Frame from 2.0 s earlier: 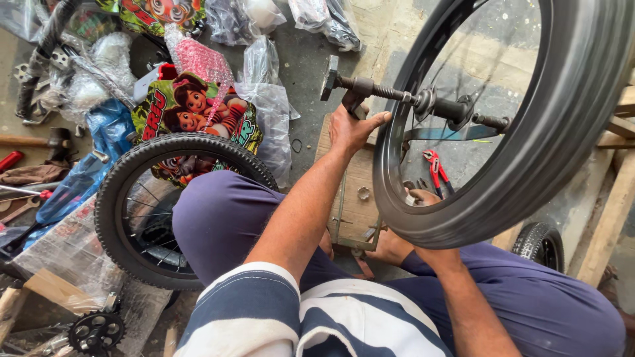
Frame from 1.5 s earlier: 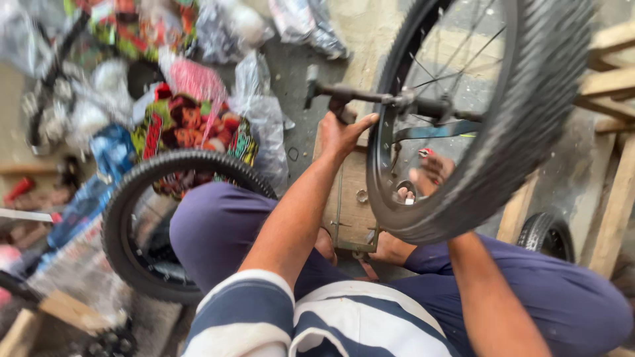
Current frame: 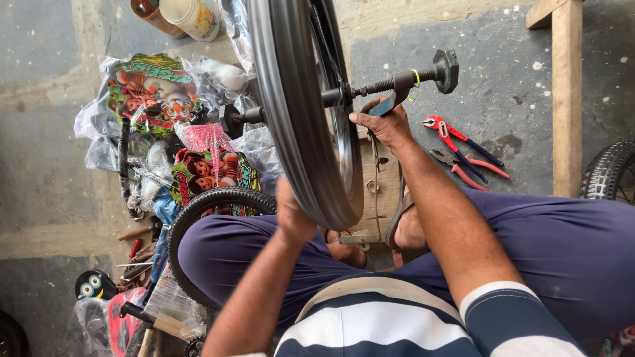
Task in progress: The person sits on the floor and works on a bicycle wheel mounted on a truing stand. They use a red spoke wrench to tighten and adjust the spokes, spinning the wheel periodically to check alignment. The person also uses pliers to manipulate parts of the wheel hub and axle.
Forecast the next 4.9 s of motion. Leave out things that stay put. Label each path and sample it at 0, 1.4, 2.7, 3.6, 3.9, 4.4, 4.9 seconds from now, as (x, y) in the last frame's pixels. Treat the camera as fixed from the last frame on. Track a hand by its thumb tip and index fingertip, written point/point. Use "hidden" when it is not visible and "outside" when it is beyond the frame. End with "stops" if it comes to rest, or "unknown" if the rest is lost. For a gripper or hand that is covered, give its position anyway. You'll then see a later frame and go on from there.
black spoked bicycle wheel with knobby tire: (303, 102) (309, 107) (366, 91) (317, 80) stops
left hand: (294, 189)/(324, 183) (358, 224)/(329, 193) (316, 166)/(312, 142) (290, 152)/(295, 142) (295, 149)/(300, 140) stops
right hand: (351, 118)/(364, 113) (352, 118)/(363, 114) (384, 200)/(383, 193) (345, 148)/(348, 140) (340, 149)/(339, 141) (338, 148)/(334, 139) (335, 154)/(336, 142)

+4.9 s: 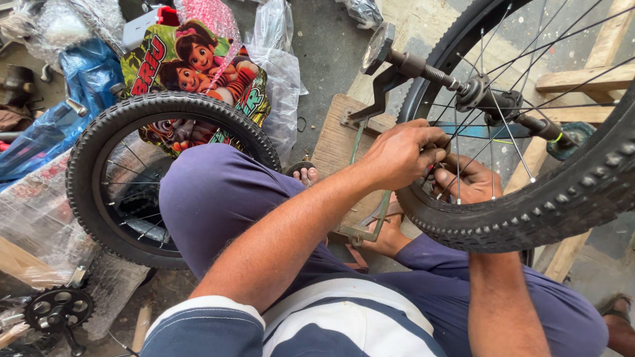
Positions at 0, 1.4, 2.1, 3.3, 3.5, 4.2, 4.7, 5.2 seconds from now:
black spoked bicycle wheel with knobby tire: (516, 107) (515, 111) (520, 120) (507, 114) stops
small round metal spoke wrench: (435, 171) (439, 193) (433, 191) (432, 175) (427, 177) hidden hidden (425, 184)
left hand: (440, 154)/(443, 144) (446, 192)/(457, 179) (446, 198)/(436, 179) (440, 158)/(431, 151) (439, 157)/(431, 149) (437, 175)/(422, 157) (439, 178)/(419, 161) (432, 181)/(425, 147)
right hand: (439, 172)/(439, 160) (417, 247)/(432, 228) (408, 240)/(421, 221) (444, 170)/(448, 157) (433, 175)/(434, 160) (415, 214)/(426, 188) (393, 218)/(397, 203) (390, 217)/(401, 198)

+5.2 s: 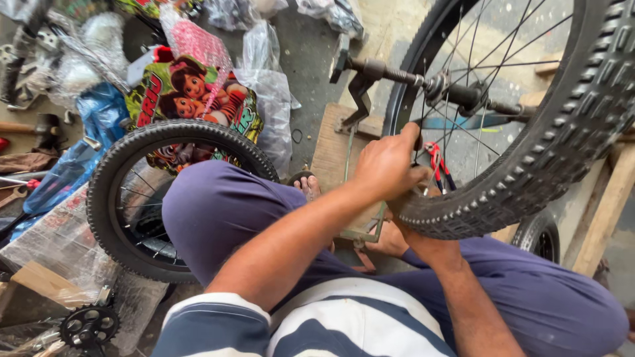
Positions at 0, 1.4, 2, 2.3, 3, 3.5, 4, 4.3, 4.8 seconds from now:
black spoked bicycle wheel with knobby tire: (491, 99) (501, 110) (483, 103) (484, 103) (492, 103) (495, 105) (493, 102) (491, 93) (492, 96)
small round metal spoke wrench: (421, 177) (427, 184) (427, 178) (415, 169) (417, 178) (412, 168) (428, 164) (420, 162) (426, 165)
left hand: (427, 173)/(416, 140) (428, 174)/(425, 147) (413, 139)/(412, 125) (418, 144)/(414, 134) (426, 168)/(417, 161) (419, 139)/(406, 146) (407, 128)/(411, 119) (400, 144)/(382, 121) (402, 145)/(383, 126)
right hand: (390, 213)/(399, 193) (441, 185)/(440, 174) (433, 163)/(436, 149) (421, 166)/(423, 151) (409, 217)/(420, 183) (429, 178)/(427, 155) (431, 166)/(436, 149) (424, 161)/(425, 149) (429, 159)/(432, 146)

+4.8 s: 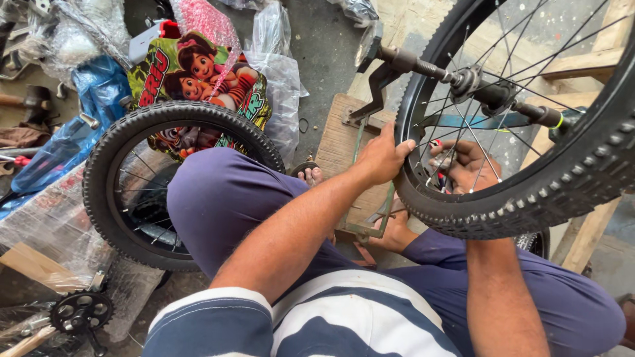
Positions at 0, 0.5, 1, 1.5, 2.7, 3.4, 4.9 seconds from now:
black spoked bicycle wheel with knobby tire: (508, 99) (507, 99) (507, 99) (513, 97) (509, 105) (514, 107) (525, 92)
small round metal spoke wrench: (437, 165) (431, 163) (429, 172) (419, 160) (423, 164) (420, 163) (425, 176)
left hand: (413, 143)/(392, 122) (411, 142)/(391, 125) (409, 142)/(389, 123) (404, 142)/(389, 122) (406, 143)/(390, 124) (418, 130)/(409, 119) (439, 167)/(438, 157)
right hand: (440, 159)/(443, 146) (439, 160)/(444, 150) (430, 163)/(437, 153) (430, 164)/(434, 143) (432, 170)/(431, 145) (429, 168)/(431, 151) (404, 222)/(418, 198)

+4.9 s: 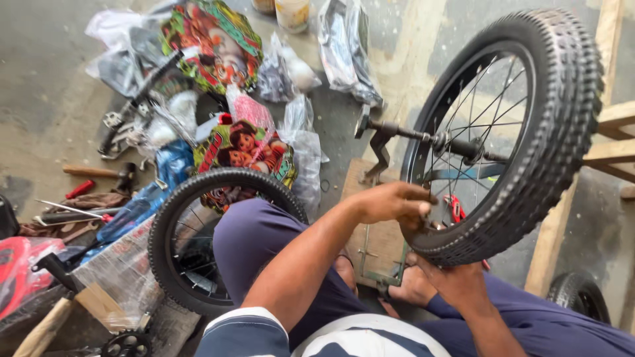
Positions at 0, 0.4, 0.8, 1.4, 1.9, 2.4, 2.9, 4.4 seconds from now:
black spoked bicycle wheel with knobby tire: (491, 144) (491, 149) (483, 155) (485, 149) stops
small round metal spoke wrench: (425, 218) (429, 220) (433, 221) (435, 216) (434, 223) (434, 218) (436, 216) (428, 201)
left hand: (433, 208)/(435, 202) (445, 212)/(430, 195) (426, 215)/(439, 199) (434, 217)/(444, 199) (440, 218)/(429, 198) (427, 212)/(442, 201) (436, 209)/(420, 191) (414, 197)/(403, 186)
right hand: (412, 259)/(421, 237) (412, 260)/(422, 243) (422, 268)/(432, 253) (418, 260)/(430, 242) (409, 258)/(416, 244) (425, 262)/(436, 249) (442, 245)/(440, 226) (434, 211)/(433, 193)

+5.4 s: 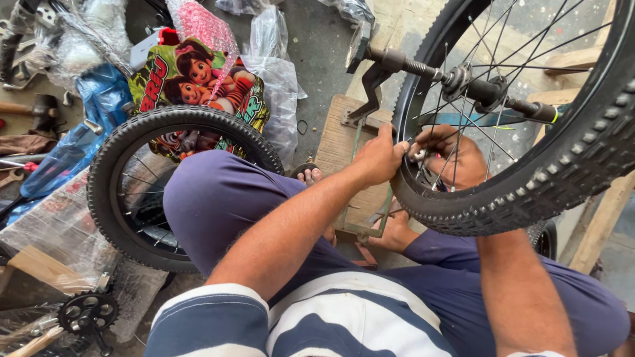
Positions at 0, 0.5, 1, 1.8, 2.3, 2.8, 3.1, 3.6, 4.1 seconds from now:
small round metal spoke wrench: (418, 154) (418, 152) (418, 153) (418, 150) (423, 153) (417, 154) (434, 145) (419, 153) (424, 157)
left hand: (405, 144)/(390, 130) (405, 145)/(390, 130) (405, 143)/(390, 128) (406, 143)/(389, 129) (405, 144)/(391, 131) (406, 144)/(390, 131) (406, 144)/(390, 130) (406, 141)/(393, 126) (419, 143)/(428, 138)
right hand: (422, 161)/(420, 140) (419, 158)/(425, 138) (421, 160)/(423, 142) (424, 153)/(430, 136) (425, 160)/(432, 142) (422, 160)/(428, 140) (429, 153)/(430, 134) (420, 158)/(426, 138) (430, 154)/(433, 139)

